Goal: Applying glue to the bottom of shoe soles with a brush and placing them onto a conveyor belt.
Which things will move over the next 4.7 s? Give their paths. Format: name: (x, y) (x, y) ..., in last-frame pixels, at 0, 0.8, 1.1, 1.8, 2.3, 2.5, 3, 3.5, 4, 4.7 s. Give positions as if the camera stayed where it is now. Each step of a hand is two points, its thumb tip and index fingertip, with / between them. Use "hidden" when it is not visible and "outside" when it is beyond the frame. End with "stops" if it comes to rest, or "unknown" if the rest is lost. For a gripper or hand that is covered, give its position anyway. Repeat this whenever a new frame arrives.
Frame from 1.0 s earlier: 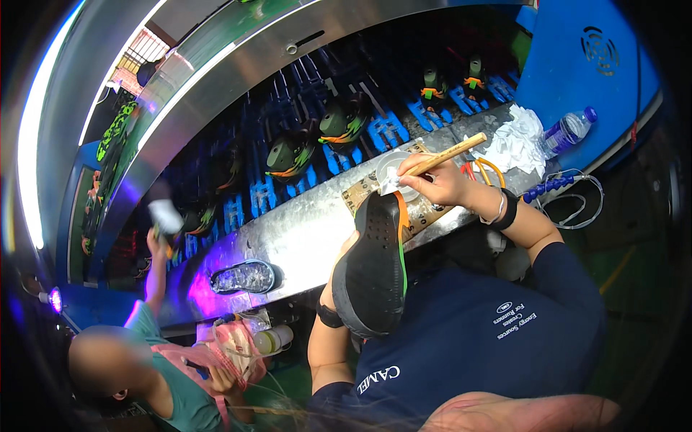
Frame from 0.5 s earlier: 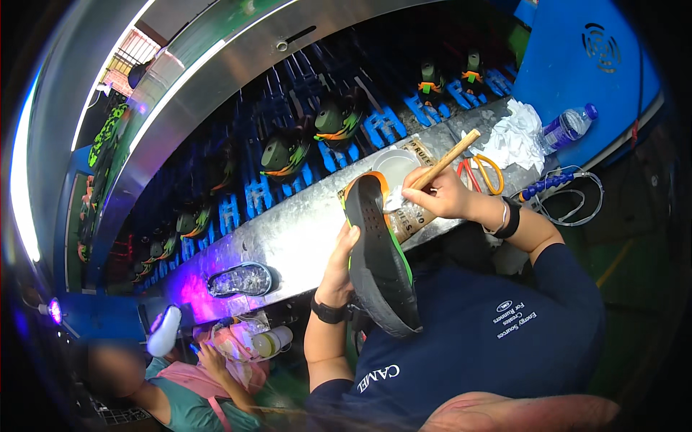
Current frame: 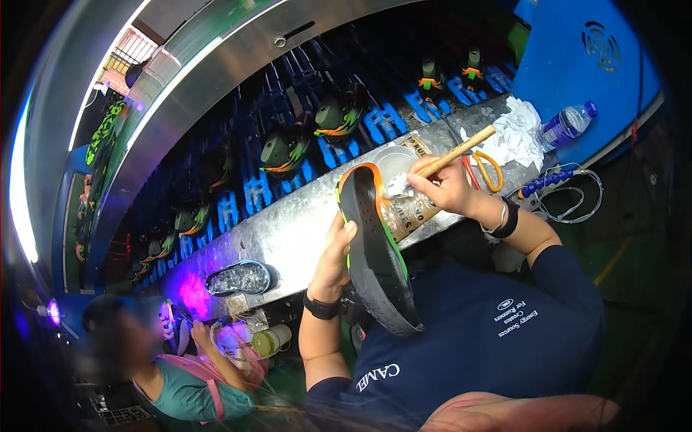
black shoe sole with orange and green trim: (375, 251) (374, 244) (370, 239) (356, 235) (281, 225) (157, 218) (191, 13) stops
wooden-handled glue brush: (443, 160) (438, 160) (443, 179) (454, 190) (496, 158) (516, 151) (523, 150) (497, 142) (476, 144) (467, 140)
black shoe sole with orange and green trim: hidden hidden hidden hidden hidden hidden hidden (87, 181) (100, 176) (96, 162)
left hand: (352, 223)/(366, 205) (355, 221)/(352, 191) (353, 218)/(345, 187) (343, 216)/(331, 178) (250, 233)/(235, 187) (144, 248)/(98, 233) (167, 87)/(147, 87) (113, 196)/(109, 197) (88, 184)/(86, 190) (91, 190)/(82, 196)
right hand: (411, 180)/(412, 179) (402, 177)/(400, 175) (405, 204)/(405, 203) (412, 225)/(411, 224) (463, 174)/(458, 177) (489, 158)/(484, 161) (501, 154)/(495, 158) (473, 147)/(469, 152) (450, 149)/(449, 154) (442, 145)/(443, 150)

